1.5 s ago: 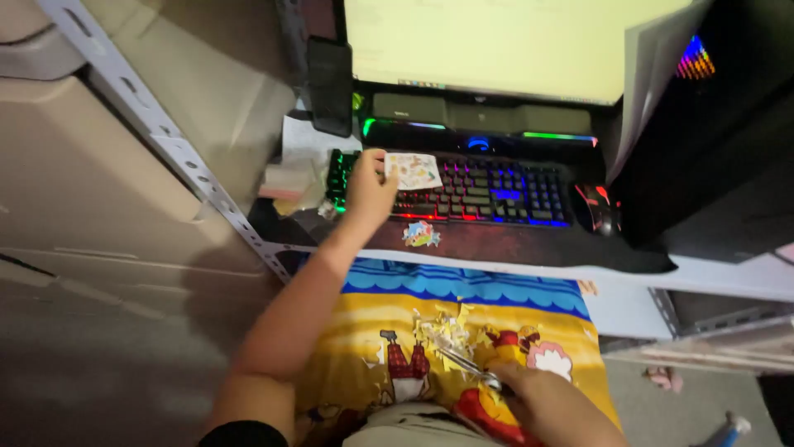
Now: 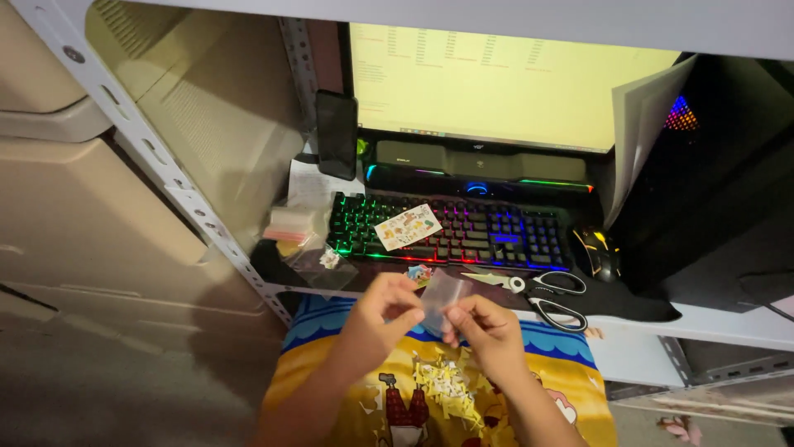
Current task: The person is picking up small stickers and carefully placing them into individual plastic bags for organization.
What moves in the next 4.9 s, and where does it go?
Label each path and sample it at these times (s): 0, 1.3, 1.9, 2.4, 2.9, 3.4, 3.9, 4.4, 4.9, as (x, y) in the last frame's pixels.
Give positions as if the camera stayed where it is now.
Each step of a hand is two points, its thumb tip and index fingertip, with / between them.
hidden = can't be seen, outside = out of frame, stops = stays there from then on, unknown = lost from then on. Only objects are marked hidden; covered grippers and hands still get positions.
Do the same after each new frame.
small clear zip bag: (443, 302) (446, 307) (442, 319) (439, 319) (447, 323) (450, 319) (448, 329) (454, 325) (452, 334)
left hand: (421, 312)/(417, 295) (433, 328)/(440, 340) (428, 337)/(413, 352) (442, 342)/(432, 347) (430, 338)/(419, 349) (432, 333)/(431, 337) (428, 334)/(438, 328) (428, 336)/(446, 342) (439, 342)/(451, 338)
right hand: (452, 312)/(445, 322) (436, 336)/(437, 338) (440, 341)/(443, 348) (446, 334)/(444, 343) (443, 339)/(457, 355) (445, 337)/(463, 332) (462, 330)/(461, 309) (476, 330)/(478, 307) (450, 379)/(461, 299)

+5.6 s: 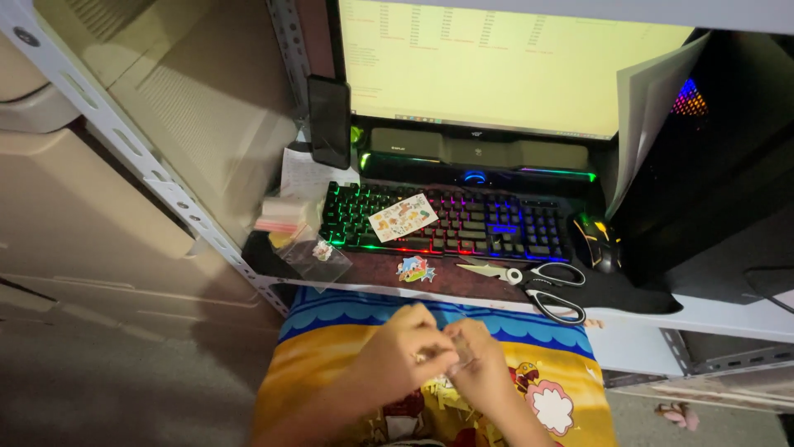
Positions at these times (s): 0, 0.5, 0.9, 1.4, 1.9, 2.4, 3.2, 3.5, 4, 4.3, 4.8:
small clear zip bag: (460, 353) (465, 331) (465, 329) (475, 325) (475, 323) (472, 307) (474, 302) (483, 307) (493, 307) stops
bunch of colorful cut-out stickers: (414, 269) (423, 270) (426, 268) (426, 270) (438, 271) (448, 280) (470, 300) hidden hidden hidden hidden
left hand: (454, 355)/(450, 354) (438, 279)/(413, 270) (428, 271)/(424, 264) (404, 279)/(422, 264) (434, 278)/(437, 271) (429, 270)/(431, 271) (463, 297)/(466, 300) (480, 301)/(477, 301) (492, 292)/(494, 301) (493, 300)/(485, 306) (480, 300)/(489, 310)
right hand: (443, 351)/(445, 355) (448, 328)/(457, 327) (449, 326)/(457, 322) (456, 325)/(467, 318) (458, 323)/(468, 316) (457, 307)/(466, 293) (452, 319)/(460, 302) (461, 325)/(460, 309) (463, 322)/(461, 306) (466, 325)/(463, 311) (464, 323)/(463, 298)

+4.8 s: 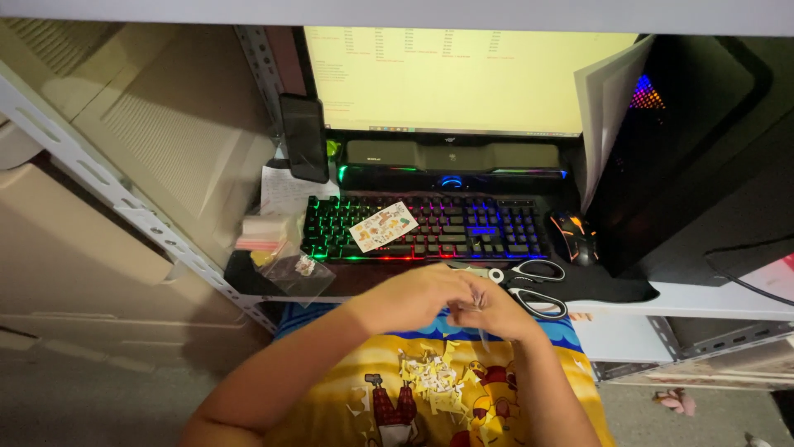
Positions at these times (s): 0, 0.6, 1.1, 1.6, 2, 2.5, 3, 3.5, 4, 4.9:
small clear zip bag: (478, 304) (467, 300) (467, 302) (466, 301) (468, 308) (471, 308) (446, 329) (417, 319) (355, 272) (308, 258)
bunch of colorful cut-out stickers: hidden (466, 298) (465, 299) (465, 299) hidden hidden hidden (408, 319) (349, 269) hidden
left hand: (461, 299)/(470, 308) (395, 300)/(388, 301) (395, 300)/(388, 291) (394, 306)/(390, 297) (470, 298)/(470, 303) (459, 305)/(459, 297) (448, 314)/(440, 313) (411, 300)/(417, 297) (349, 291)/(356, 285) (292, 274)/(307, 255)
right hand: (449, 323)/(446, 299) (443, 323)/(442, 296) (442, 322)/(439, 296) (442, 322)/(439, 296) (442, 321)/(437, 299) (455, 328)/(445, 272) (443, 331)/(429, 316) (439, 325)/(439, 314) (484, 350)/(477, 340) (432, 415)/(427, 406)

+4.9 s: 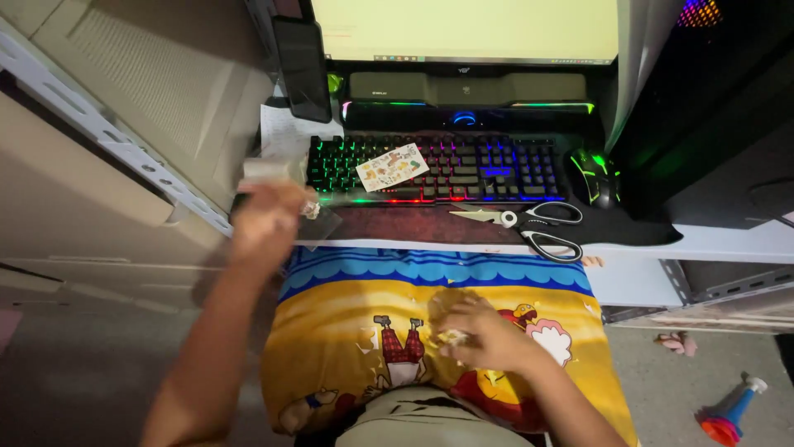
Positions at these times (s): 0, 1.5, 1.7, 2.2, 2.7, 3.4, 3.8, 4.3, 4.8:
small clear zip bag: (313, 199) (281, 160) stops
clear zip bag with white stickers: (313, 216) (306, 217) (312, 214) (297, 256) (410, 280) (421, 296) (425, 284) (462, 241) (452, 254)
pack of red-striped zip bags: (268, 175) (268, 175) (268, 175) (268, 175) (268, 175) (268, 175) (268, 175) (260, 136) (253, 97)
left hand: (297, 215)/(311, 197) (290, 204)/(286, 187) (291, 201)/(289, 182) (270, 242)/(301, 219) (410, 261)/(424, 228) (417, 274)/(429, 253) (404, 258)/(408, 252) (287, 191)/(278, 157) (259, 146)/(260, 143)
right hand: (440, 352)/(435, 344) (457, 327)/(449, 312) (471, 319)/(459, 302) (496, 304)/(490, 294) (451, 285)/(450, 262) (427, 282)/(425, 283) (445, 271)/(447, 275) (494, 250)/(490, 255) (487, 259)/(484, 259)

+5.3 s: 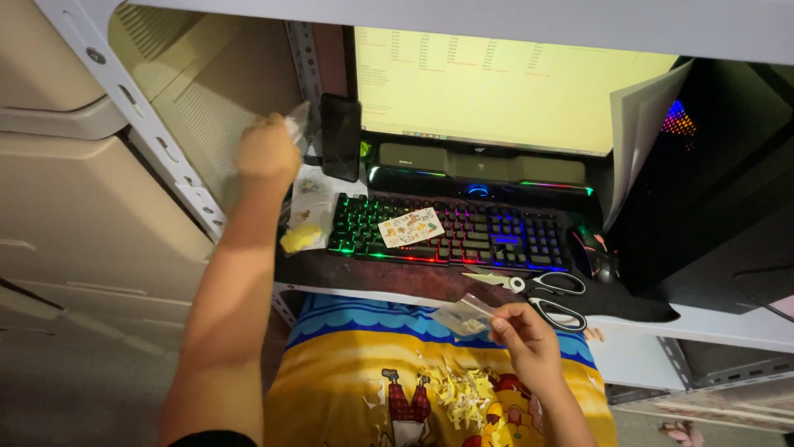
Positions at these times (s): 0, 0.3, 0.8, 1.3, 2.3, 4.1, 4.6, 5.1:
small clear zip bag: (310, 202) (310, 198) (307, 209) (310, 216) (437, 331) (616, 412) (625, 412) (614, 405)
clear zip bag with white stickers: (465, 318) (471, 325) (465, 328) (460, 332) (446, 330) (591, 387) (597, 391) (558, 382)
pack of red-striped zip bags: (293, 127) (305, 160) (282, 149) (285, 165) (291, 213) hidden (301, 135) (294, 170)
left hand: (288, 151)/(276, 129) (309, 173)/(292, 178) (280, 181)/(286, 180) (309, 208)/(307, 205) (395, 313)/(398, 326) (289, 203)/(291, 198) (301, 145)/(301, 140) (324, 207)/(315, 199)
right hand: (498, 322)/(496, 322) (502, 324)/(501, 326) (495, 325)/(495, 324) (488, 329)/(488, 329) (469, 323)/(467, 326) (608, 402)/(587, 400) (611, 405)/(599, 394) (596, 410)/(594, 399)

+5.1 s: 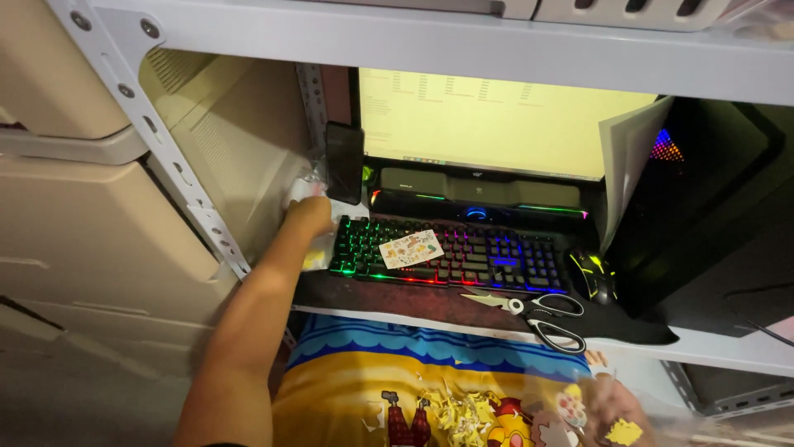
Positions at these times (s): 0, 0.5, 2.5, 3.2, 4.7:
small clear zip bag: (623, 428) (518, 388) (494, 397) (427, 344) hidden
clear zip bag with white stickers: (566, 404) (524, 390) (496, 393) (431, 346) hidden
left hand: (333, 227)/(325, 220) (332, 189)/(321, 210) (312, 232)/(297, 224) (421, 318)/(413, 328) (300, 255)/(301, 257)
right hand: (604, 433)/(602, 421) (542, 389)/(542, 396) (516, 390)/(510, 399) (437, 339)/(432, 333) (539, 425)/(545, 430)

